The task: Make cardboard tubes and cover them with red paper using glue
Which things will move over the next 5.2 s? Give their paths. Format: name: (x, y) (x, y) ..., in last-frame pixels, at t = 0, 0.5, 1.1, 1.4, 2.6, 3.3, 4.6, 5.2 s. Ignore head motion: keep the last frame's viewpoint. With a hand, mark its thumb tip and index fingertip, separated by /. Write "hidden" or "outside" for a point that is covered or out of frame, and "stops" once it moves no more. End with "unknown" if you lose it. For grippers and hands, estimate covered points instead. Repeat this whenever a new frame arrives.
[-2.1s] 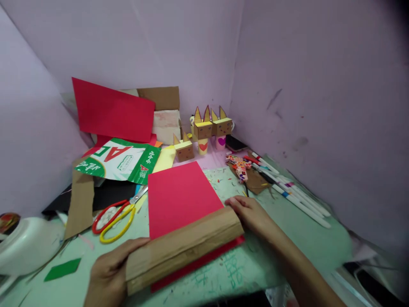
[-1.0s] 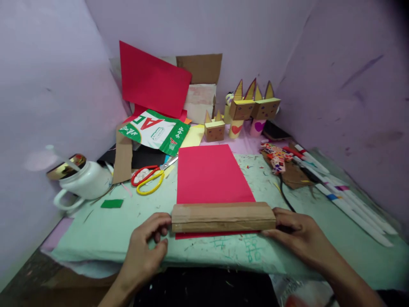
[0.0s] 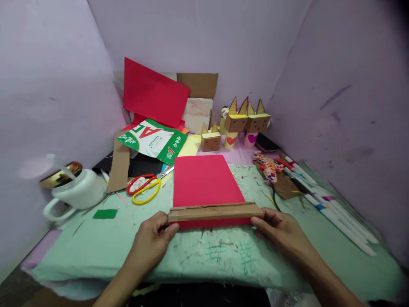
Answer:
long brown cardboard tube: (216, 213) (213, 216) (212, 217) (213, 217) (209, 221) (213, 215) (209, 205) (204, 205)
left hand: (176, 224)/(164, 237) (176, 225)/(166, 241) (174, 226)/(164, 243) (173, 225)/(162, 246) (174, 232)/(167, 250) (172, 225)/(161, 243) (178, 212)/(167, 231) unknown
right hand: (251, 220)/(253, 225) (251, 218)/(254, 228) (252, 217)/(255, 231) (251, 217)/(253, 231) (251, 224)/(254, 231) (245, 218)/(249, 225) (238, 207)/(240, 210) (238, 196)/(243, 215)

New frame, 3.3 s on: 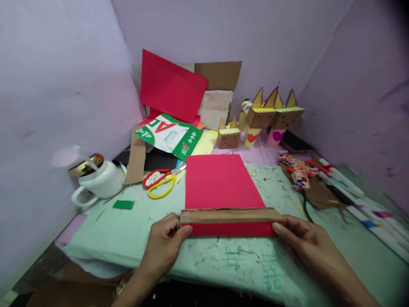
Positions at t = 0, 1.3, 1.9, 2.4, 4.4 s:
long brown cardboard tube: (231, 217) (226, 206) (221, 205) (225, 210) (230, 207)
left hand: (188, 223)/(176, 241) (193, 210)/(182, 228) unknown
right hand: (269, 225)/(272, 233) (261, 211)/(262, 215) (261, 199)/(266, 221) (259, 205)/(252, 215) (266, 209)/(266, 228)

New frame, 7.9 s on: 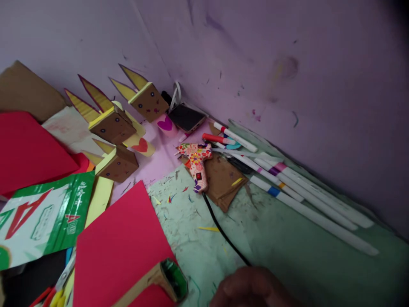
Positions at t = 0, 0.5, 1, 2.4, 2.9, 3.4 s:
red wrapping paper sheet: hidden hidden (136, 250) (135, 268) stops
cardboard animal head without body: (117, 163) (117, 163) (117, 163) (117, 163) (115, 165) (71, 182)

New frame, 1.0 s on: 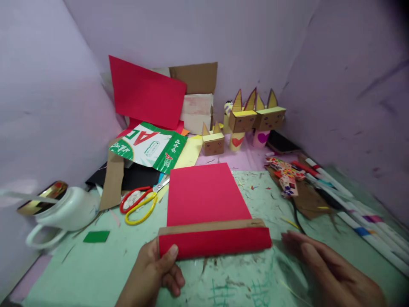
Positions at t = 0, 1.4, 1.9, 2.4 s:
long brown cardboard tube: (213, 228) (172, 136) (140, 114) (81, 93)
red wrapping paper sheet: (206, 200) (201, 210) stops
cardboard animal head without body: (213, 143) (213, 143) (211, 140) (197, 135)
left hand: (185, 243)/(182, 241) (197, 159)/(186, 160) (175, 135)/(165, 139) (138, 119)/(127, 123)

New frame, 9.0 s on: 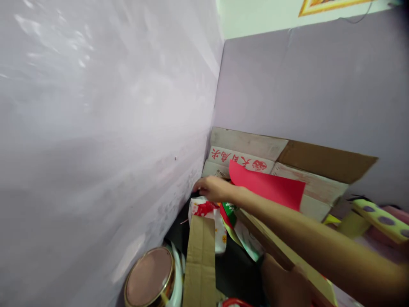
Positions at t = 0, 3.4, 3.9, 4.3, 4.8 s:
long brown cardboard tube: (284, 254) outside outside outside hidden
spare red paper sheet: (268, 186) hidden (255, 193) stops
green and white packaging sheet: (233, 220) hidden (359, 209) stops
right hand: (204, 194)/(194, 194) outside/(387, 290) unknown

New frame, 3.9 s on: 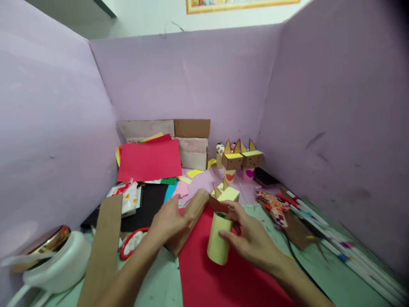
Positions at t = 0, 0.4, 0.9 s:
long brown cardboard tube: (189, 220) (180, 209) (200, 224)
short yellow tube: (219, 239) (223, 248) (219, 244)
left hand: (189, 211)/(181, 193) (186, 221)/(179, 206) (207, 239)/(198, 216)
right hand: (222, 229)/(219, 206) (221, 250)/(216, 234) (210, 262)/(211, 236)

